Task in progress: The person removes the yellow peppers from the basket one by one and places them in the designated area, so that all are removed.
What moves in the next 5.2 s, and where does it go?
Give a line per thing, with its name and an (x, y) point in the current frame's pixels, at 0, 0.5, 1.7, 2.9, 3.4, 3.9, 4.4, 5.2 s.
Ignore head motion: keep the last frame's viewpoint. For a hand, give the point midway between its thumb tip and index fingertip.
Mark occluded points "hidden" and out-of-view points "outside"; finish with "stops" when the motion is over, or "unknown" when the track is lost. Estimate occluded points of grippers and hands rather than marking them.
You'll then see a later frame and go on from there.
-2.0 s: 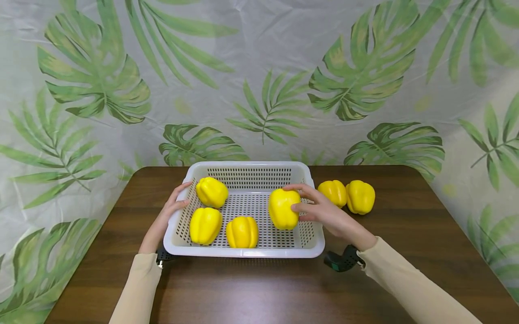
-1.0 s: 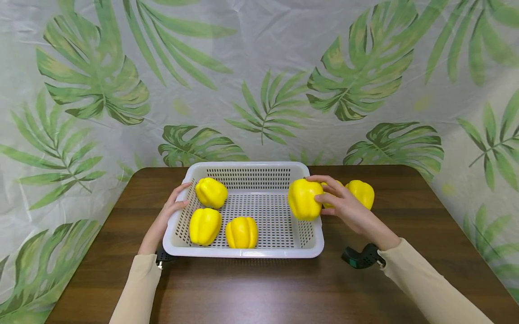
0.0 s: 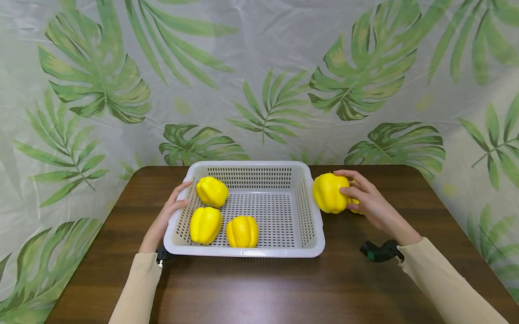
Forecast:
yellow bell pepper: (331, 193) (345, 190) (373, 190) (393, 191) (390, 196) stops
right hand: (339, 180) (352, 177) (381, 177) (403, 179) (396, 184) (390, 185) (395, 183) (395, 176)

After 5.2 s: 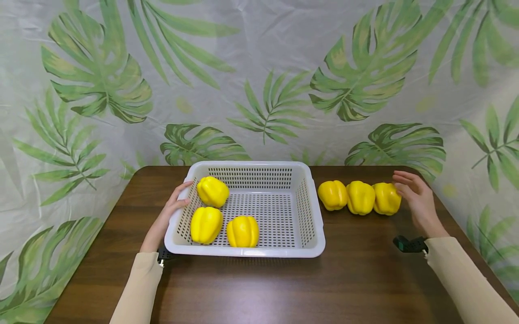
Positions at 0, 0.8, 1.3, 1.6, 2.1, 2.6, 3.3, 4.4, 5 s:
right hand: (395, 177) (356, 176) (336, 177) (324, 179) (303, 179) (284, 181) (264, 191) (243, 221) (241, 225)

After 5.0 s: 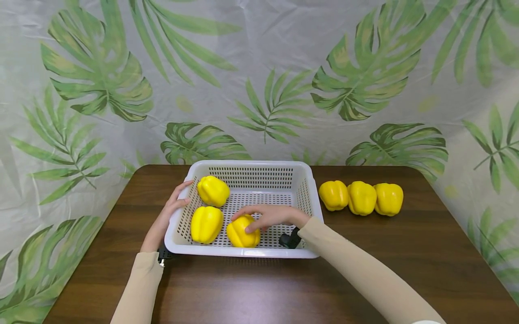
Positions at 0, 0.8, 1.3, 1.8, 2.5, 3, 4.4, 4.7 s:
yellow bell pepper: (243, 231) (250, 217) (257, 208) (268, 200) (286, 193) (300, 190) (339, 195) (343, 201)
right hand: (241, 225) (250, 207) (259, 198) (273, 190) (291, 182) (306, 179) (347, 184) (348, 189)

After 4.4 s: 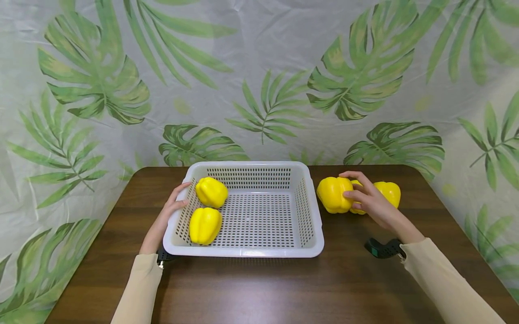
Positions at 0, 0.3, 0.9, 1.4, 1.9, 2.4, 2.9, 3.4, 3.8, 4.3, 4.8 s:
yellow bell pepper: (336, 194) (340, 200) (341, 208) (342, 215) (340, 221) stops
right hand: (344, 183) (345, 188) (347, 197) (349, 204) (348, 211) (348, 210) (349, 207) (352, 197) (342, 191) (324, 186) (308, 183)

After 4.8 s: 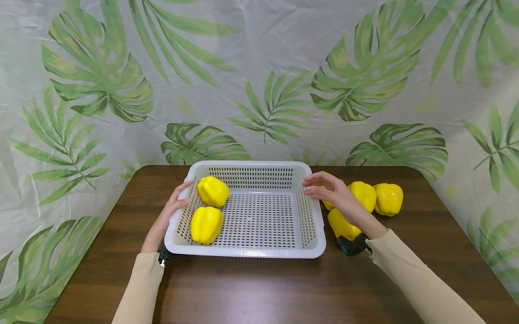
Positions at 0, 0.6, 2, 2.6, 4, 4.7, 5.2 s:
yellow bell pepper: (207, 225) (207, 225) (207, 225) (207, 225) (211, 221) (222, 213) (232, 208)
right hand: (310, 184) (286, 183) (231, 204) (217, 213) (214, 213) (225, 204) (235, 198)

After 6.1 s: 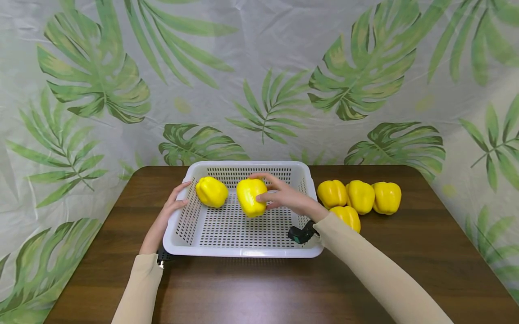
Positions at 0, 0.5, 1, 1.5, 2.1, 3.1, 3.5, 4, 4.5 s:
yellow bell pepper: (252, 197) (262, 196) (275, 192) (287, 190) (302, 188) (331, 192) (345, 195) (362, 203) (376, 212)
right hand: (257, 187) (266, 185) (280, 181) (292, 179) (308, 177) (337, 181) (351, 184) (370, 191) (382, 200)

